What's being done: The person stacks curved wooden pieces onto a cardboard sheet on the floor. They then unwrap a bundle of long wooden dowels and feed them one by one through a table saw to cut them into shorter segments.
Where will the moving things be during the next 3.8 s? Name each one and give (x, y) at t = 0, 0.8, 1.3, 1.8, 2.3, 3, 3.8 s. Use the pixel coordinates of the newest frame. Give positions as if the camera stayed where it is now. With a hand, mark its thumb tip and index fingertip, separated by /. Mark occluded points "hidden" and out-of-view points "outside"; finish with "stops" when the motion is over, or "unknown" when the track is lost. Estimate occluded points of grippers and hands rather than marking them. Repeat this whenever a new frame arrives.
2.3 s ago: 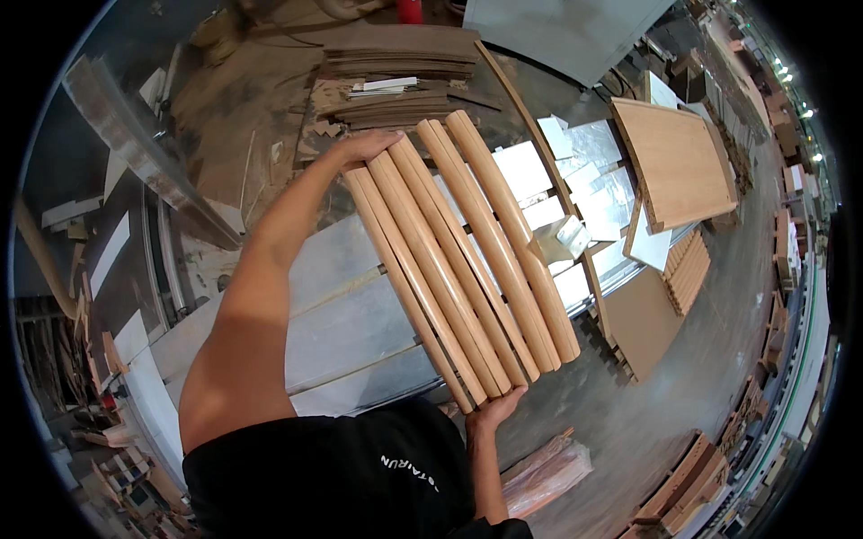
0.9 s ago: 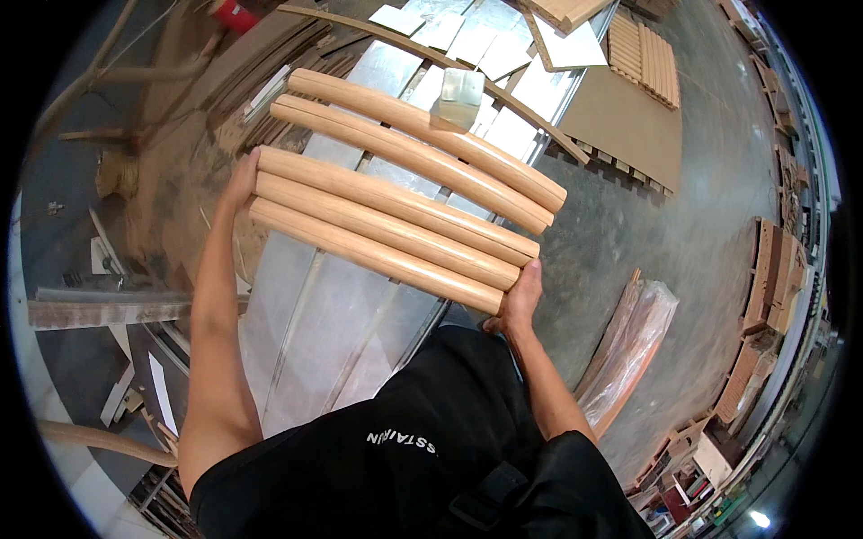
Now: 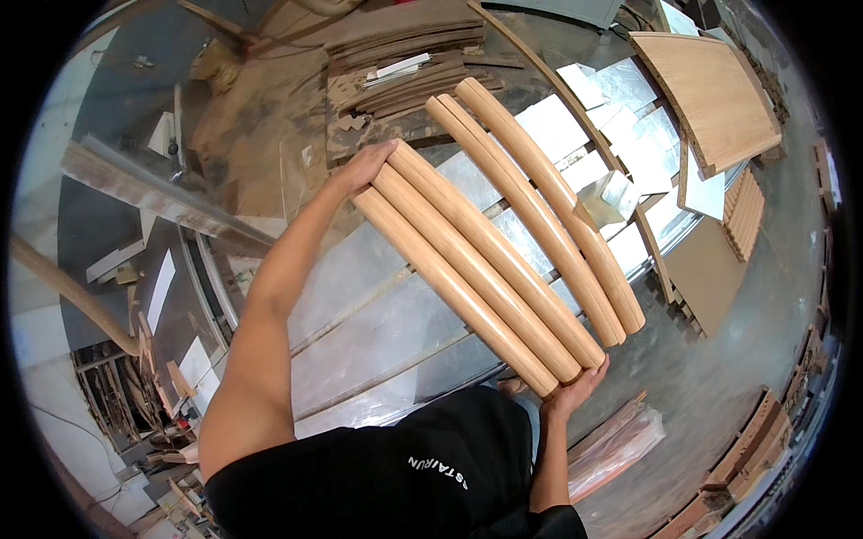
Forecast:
bunch of three rounded wooden pieces: (472, 263) (470, 270) (482, 303) (633, 391) (718, 416) (786, 364) (816, 308)
left hand: (395, 139)/(400, 148) (372, 148)/(385, 157) (365, 163)/(379, 175) (554, 213)/(547, 216) (766, 314)/(749, 318) (811, 292)/(801, 294) (813, 278)/(806, 278)
right hand: (599, 369)/(605, 353) (594, 361)/(599, 344) (600, 375)/(602, 359) (685, 437)/(684, 417) (703, 474)/(705, 462) (772, 426)/(770, 420) (828, 313)/(824, 307)

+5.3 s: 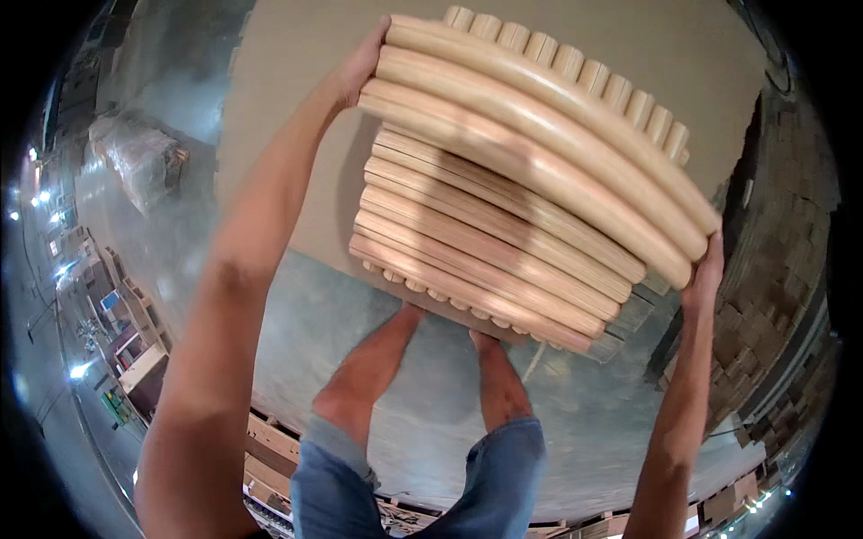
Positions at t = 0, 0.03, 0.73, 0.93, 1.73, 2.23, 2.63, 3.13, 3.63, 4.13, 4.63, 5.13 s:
left hand: (389, 20)/(418, 39) (389, 20)/(419, 38) (409, 28)/(417, 35) (401, 33)/(421, 37) (394, 38)/(406, 39) (386, 48)/(409, 50) (344, 57)/(359, 60) (319, 451)/(326, 453) (259, 454)/(278, 441) (189, 407)/(205, 396) (152, 335)/(169, 335) (108, 264)/(120, 264)
right hand: (718, 233)/(704, 217) (713, 221)/(700, 207) (697, 187)/(692, 178) (699, 189)/(693, 176) (704, 200)/(689, 186) (701, 203)/(679, 187) (711, 229)/(698, 220) (515, 503)/(508, 500) (487, 484)/(486, 470) (221, 480)/(219, 474) (97, 284)/(106, 279) (136, 173)/(145, 167)

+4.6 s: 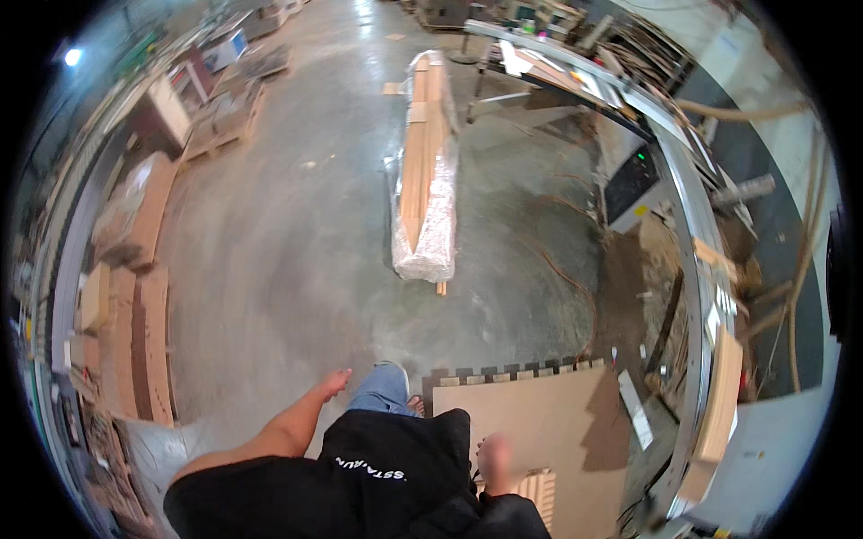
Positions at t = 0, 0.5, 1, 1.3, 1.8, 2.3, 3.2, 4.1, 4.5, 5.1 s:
long wooden dowel: hidden hidden hidden hidden (422, 202) (422, 202) (458, 126) (539, 144) (559, 127) (597, 88)
left hand: (350, 370)/(349, 379) (395, 282)/(391, 295) (409, 234)/(406, 242) (415, 248)/(411, 251) (420, 260)/(415, 262) (423, 269)/(418, 271) (500, 234)/(489, 237) (536, 162)/(539, 169) (543, 120)/(545, 126) (571, 73)/(573, 77)
right hand: (485, 441)/(484, 442) (500, 384)/(499, 384) (509, 294)/(510, 300) (464, 263)/(471, 265) (461, 249)/(468, 257) (461, 251)/(468, 259) (477, 203)/(480, 206) (660, 302)/(666, 309) (680, 281)/(684, 279) (676, 157)/(688, 167)

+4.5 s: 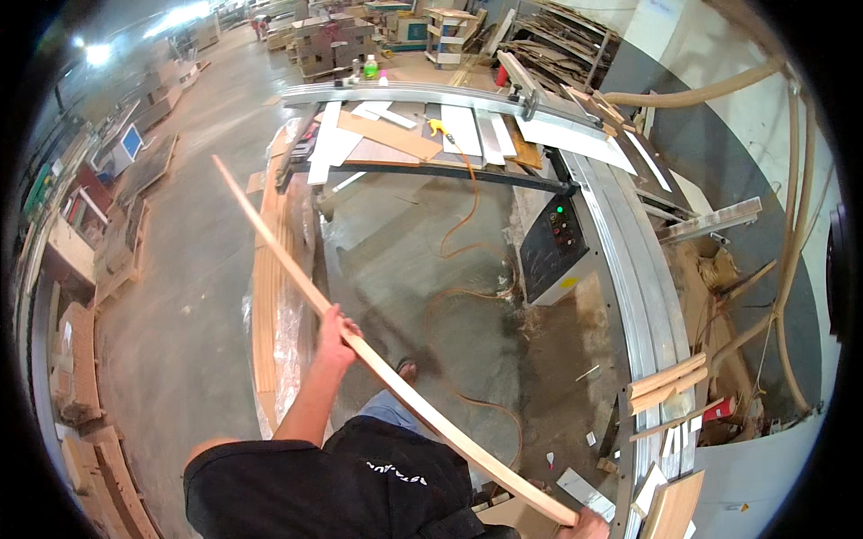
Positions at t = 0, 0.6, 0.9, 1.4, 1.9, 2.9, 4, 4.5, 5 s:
long wooden dowel: (344, 330) (436, 181) (458, 163) (493, 148) (507, 139) (523, 124) (513, 122) stops
metal flip stop: (529, 104) (529, 104) (529, 104) (529, 104) (522, 105) (511, 92) stops
sliding saw table with metal fence: (458, 116) (458, 116) (458, 116) (458, 116) (458, 116) (458, 116) (458, 116) (506, 152) (504, 152)
left hand: (332, 302)/(337, 313) (390, 161)/(396, 166) (409, 153)/(416, 157) (462, 141)/(464, 153) (525, 113)/(516, 108) (541, 138)/(539, 120) (531, 133)/(533, 117) (538, 134)/(534, 117) (539, 134)/(532, 117)
right hand: (567, 523)/(579, 514) (605, 273)/(629, 273) (603, 224)/(623, 225) (579, 177)/(585, 169) (576, 156)/(579, 149) (567, 141)/(572, 141) (585, 144)/(589, 149) stops

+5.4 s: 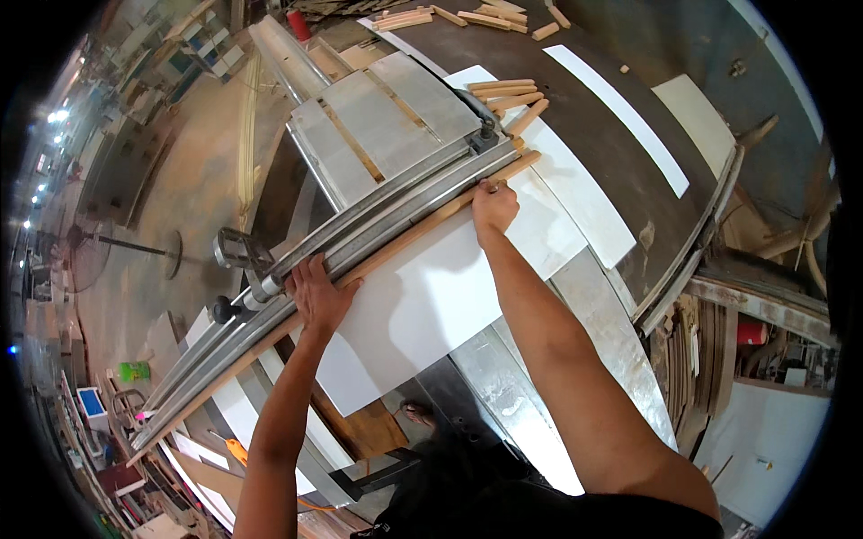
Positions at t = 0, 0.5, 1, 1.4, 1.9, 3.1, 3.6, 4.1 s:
long wooden dowel: (314, 309) (315, 308) (310, 309) (310, 309) (306, 310) (291, 321) (299, 327) (273, 410)
sliding saw table with metal fence: (337, 264) (339, 266) (344, 265) (345, 264) (343, 263) (327, 269) (340, 287) (326, 251)
left hand: (356, 283)/(319, 254) (356, 282)/(321, 254) (357, 279)/(323, 251) (358, 278)/(323, 250) (358, 278)/(323, 248) (357, 272)/(323, 251) (367, 272)/(335, 247) (293, 394)/(276, 409)
right hand: (486, 182)/(492, 190) (486, 181)/(490, 188) (486, 180)/(491, 188) (486, 179)/(490, 189) (486, 178)/(489, 186) (479, 173)/(483, 185) (495, 177)/(500, 178) (567, 251)/(563, 261)

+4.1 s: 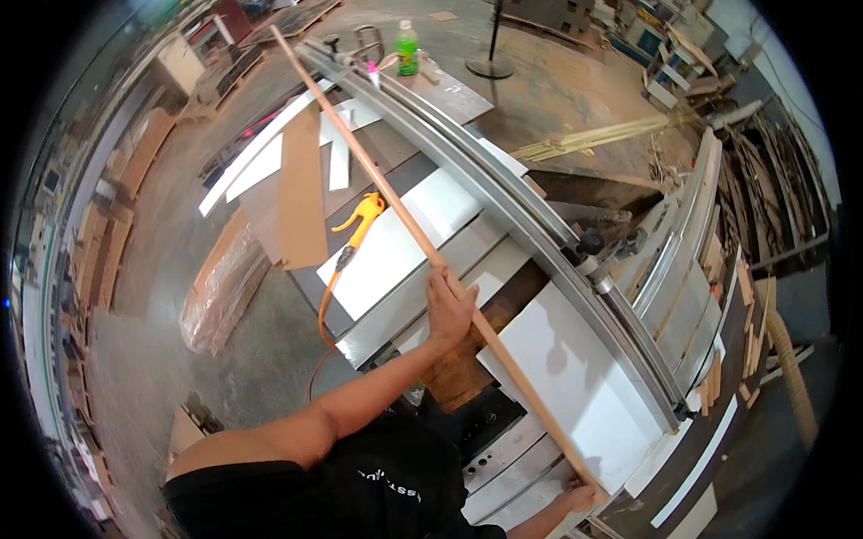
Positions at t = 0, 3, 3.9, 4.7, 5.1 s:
long wooden dowel: (425, 245) (623, 494) (647, 446) (660, 458) (656, 449)
metal flip stop: (620, 252) (620, 252) (611, 242) (575, 289) (575, 289)
left hand: (481, 292)/(454, 269) (387, 219)/(380, 207) (639, 254)/(644, 217) (574, 405)/(597, 388) (589, 377)/(595, 362)
right hand: (598, 481)/(588, 479) (652, 501)/(647, 499) (637, 422)/(633, 437) (605, 408)/(625, 407) (612, 409)/(630, 403)

